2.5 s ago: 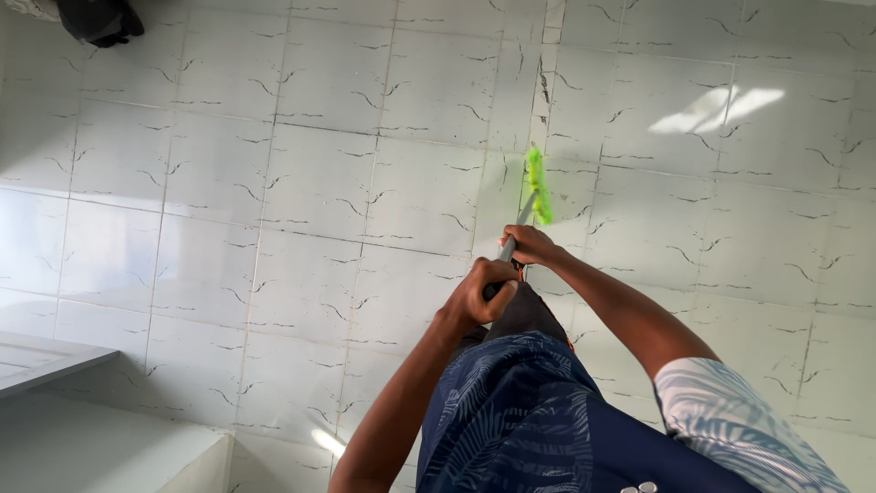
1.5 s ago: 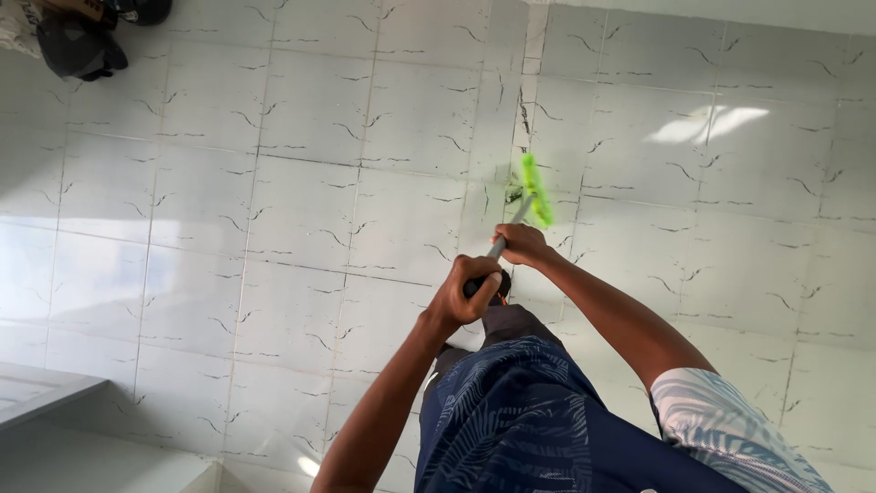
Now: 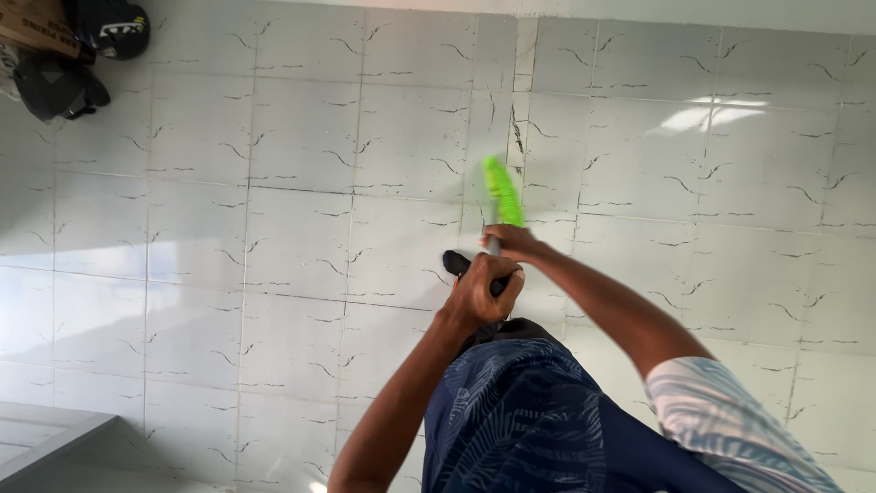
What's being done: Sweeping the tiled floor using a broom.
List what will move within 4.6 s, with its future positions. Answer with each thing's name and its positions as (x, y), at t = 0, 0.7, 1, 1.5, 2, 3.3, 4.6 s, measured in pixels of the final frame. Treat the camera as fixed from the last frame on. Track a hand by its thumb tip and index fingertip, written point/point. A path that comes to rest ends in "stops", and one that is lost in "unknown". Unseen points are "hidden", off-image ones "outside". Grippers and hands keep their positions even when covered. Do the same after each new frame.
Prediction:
green broom with grey handle: (497, 215) (440, 158) (488, 146) (403, 156) (491, 61) outside outside
left hand: (519, 275)/(512, 287) (479, 197)/(465, 219) (463, 188)/(457, 208) (469, 165)/(468, 173) (484, 82)/(474, 103) outside/(530, 15) outside
right hand: (480, 244)/(490, 244) (439, 195)/(449, 199) (473, 189)/(483, 190) (420, 189)/(422, 171) (471, 116)/(482, 121) (506, 50)/(516, 58) (454, 2)/(462, 11)

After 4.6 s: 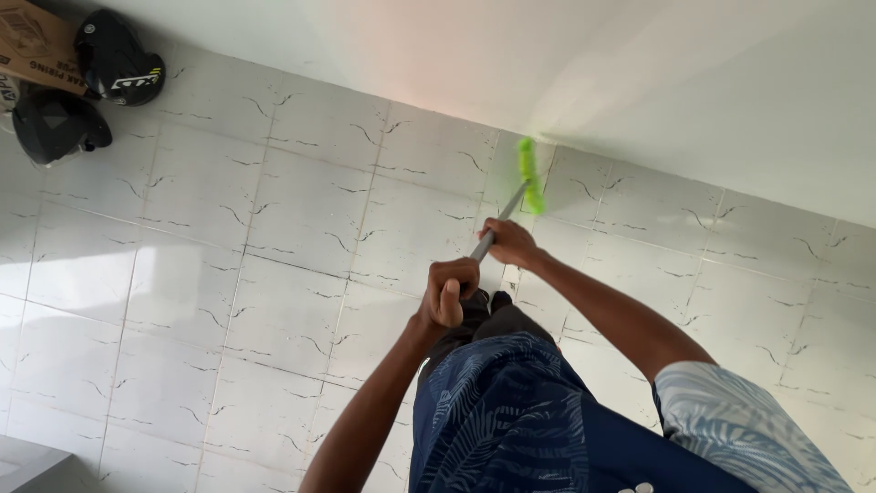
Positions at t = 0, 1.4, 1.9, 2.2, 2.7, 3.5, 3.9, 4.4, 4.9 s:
green broom with grey handle: (508, 208) (519, 125) (421, 100) (433, 94) (367, 111) (312, 87) (223, 95) (267, 69) (207, 126)
left hand: (456, 279)/(459, 295) (497, 147)/(496, 167) (452, 133)/(448, 154) (426, 132)/(425, 151) (383, 132)/(388, 138) (300, 110)/(313, 125) (272, 15)/(284, 34) (199, 76)/(233, 84) outside/(239, 20)
right hand: (478, 235)/(485, 239) (495, 173)/(498, 171) (416, 159)/(426, 160) (425, 154)/(432, 152) (387, 158)/(397, 154) (342, 137)/(351, 130) (272, 119)/(278, 118) (302, 118)/(311, 120) (268, 149)/(268, 142)

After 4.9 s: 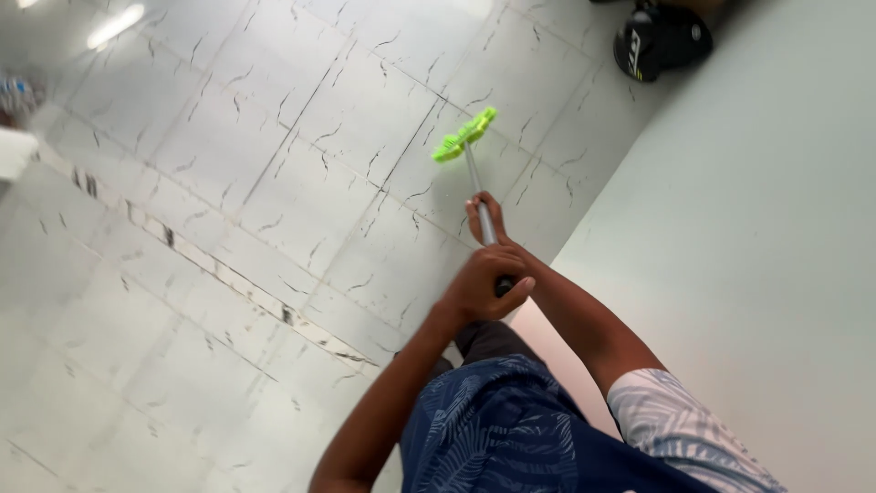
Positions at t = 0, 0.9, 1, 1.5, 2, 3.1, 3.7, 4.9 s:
green broom with grey handle: (475, 179) (321, 368) (315, 376) (332, 321) (367, 242) (290, 258) (185, 240) (154, 120)
left hand: (527, 286)/(510, 288) (375, 311)/(369, 316) (374, 318)/(365, 323) (397, 287)/(393, 285) (398, 252)/(394, 248) (337, 255)/(339, 256) (247, 245)/(247, 241) (207, 158)/(200, 146)
right hand: (466, 201)/(472, 203) (327, 314)/(367, 313) (322, 314)/(363, 314) (321, 324)/(352, 328) (338, 355)/(352, 349) (248, 334)/(274, 328) (115, 330)/(143, 329) (85, 206)/(113, 204)

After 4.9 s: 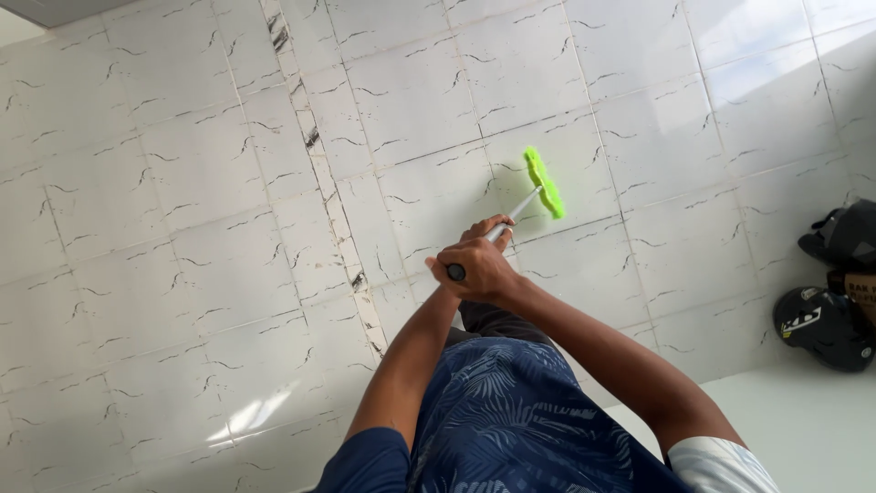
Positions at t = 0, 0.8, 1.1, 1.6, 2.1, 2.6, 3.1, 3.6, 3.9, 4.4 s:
green broom with grey handle: (519, 208) (436, 187) (466, 161) (424, 101) (363, 108) (416, 65) (345, 42) outside outside outside
left hand: (508, 242)/(511, 228) (465, 215)/(459, 209) (475, 190)/(473, 187) (435, 139)/(434, 136) (393, 154)/(391, 154) (432, 109)/(433, 108) (400, 100)/(395, 97) (473, 49)/(472, 55) outside outside
right hand: (432, 265)/(451, 276) (449, 198)/(460, 222) (417, 215)/(436, 227) (335, 143)/(359, 161) (303, 114)/(325, 140) (315, 114)/(337, 127) (335, 6)/(357, 34) (382, 22)/(405, 40) outside outside

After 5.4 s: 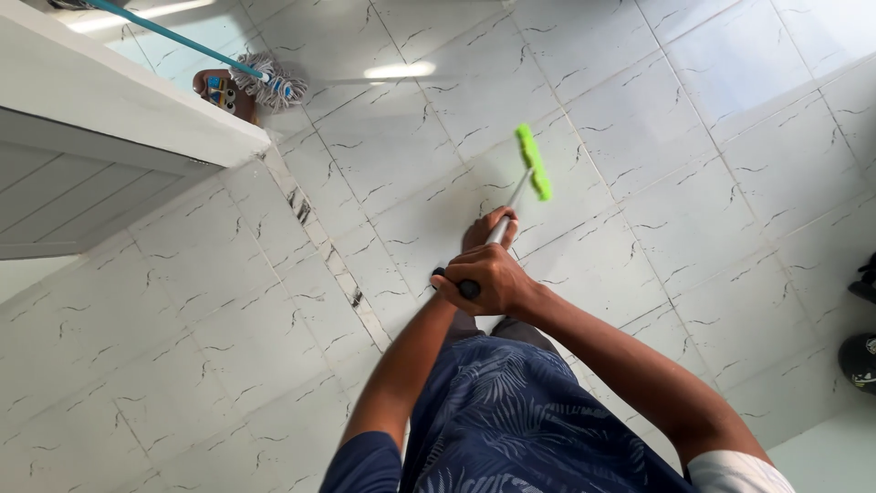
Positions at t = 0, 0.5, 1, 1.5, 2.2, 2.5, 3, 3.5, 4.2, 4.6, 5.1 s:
green broom with grey handle: (515, 199) (387, 225) (453, 186) (489, 118) (467, 102) (538, 50) (477, 13) (431, 13) outside outside outside
left hand: (517, 220)/(513, 219) (436, 233)/(428, 234) (473, 208)/(470, 208) (493, 157)/(492, 158) (473, 142)/(472, 139) (530, 98)/(528, 87) (488, 82)/(486, 77) (446, 79)/(444, 73) outside outside outside
right hand: (439, 281)/(468, 290) (438, 215)/(444, 236) (438, 229)/(450, 243) (424, 183)/(443, 202) (442, 127)/(458, 147) (465, 106)/(480, 119) (455, 13)/(481, 31) outside/(403, 17) outside outside outside

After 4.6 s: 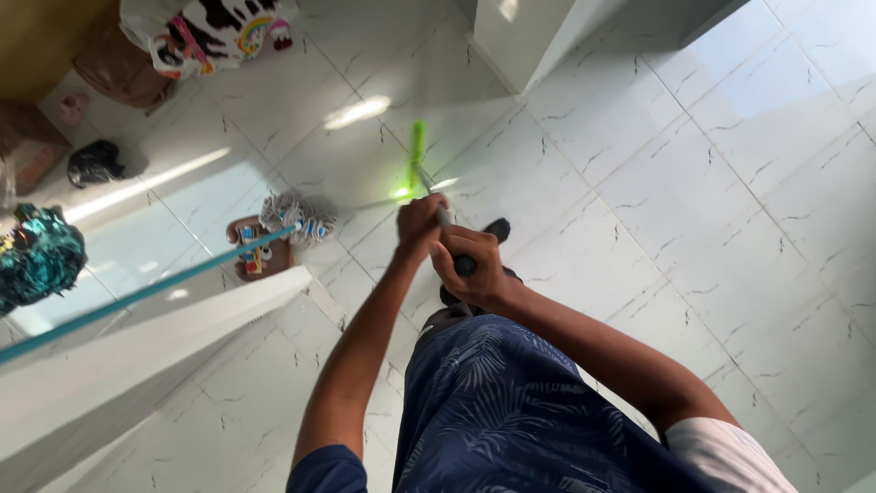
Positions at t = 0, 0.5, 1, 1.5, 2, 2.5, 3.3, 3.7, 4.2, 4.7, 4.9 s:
green broom with grey handle: (428, 188) (456, 120) (564, 84) (500, 7) outside (591, 15) (575, 19) (628, 76) (705, 75) (716, 65) (751, 49)
left hand: (448, 210)/(446, 210) (490, 156)/(472, 157) (556, 126)/(551, 128) (502, 86)/(498, 74) (466, 66)/(471, 55) (559, 70)/(557, 68) (560, 103)/(554, 98) (590, 122)/(585, 118) (662, 85)/(666, 95) (780, 72)/(751, 95) (788, 51)/(770, 72)
right hand: (434, 242)/(447, 261) (507, 113)/(507, 139) (530, 78)/(538, 114) outside/(530, 33) outside/(489, 17) outside outside (627, 32)/(626, 63) (701, 74)/(691, 91) (657, 102)/(661, 104) (692, 73)/(701, 74)

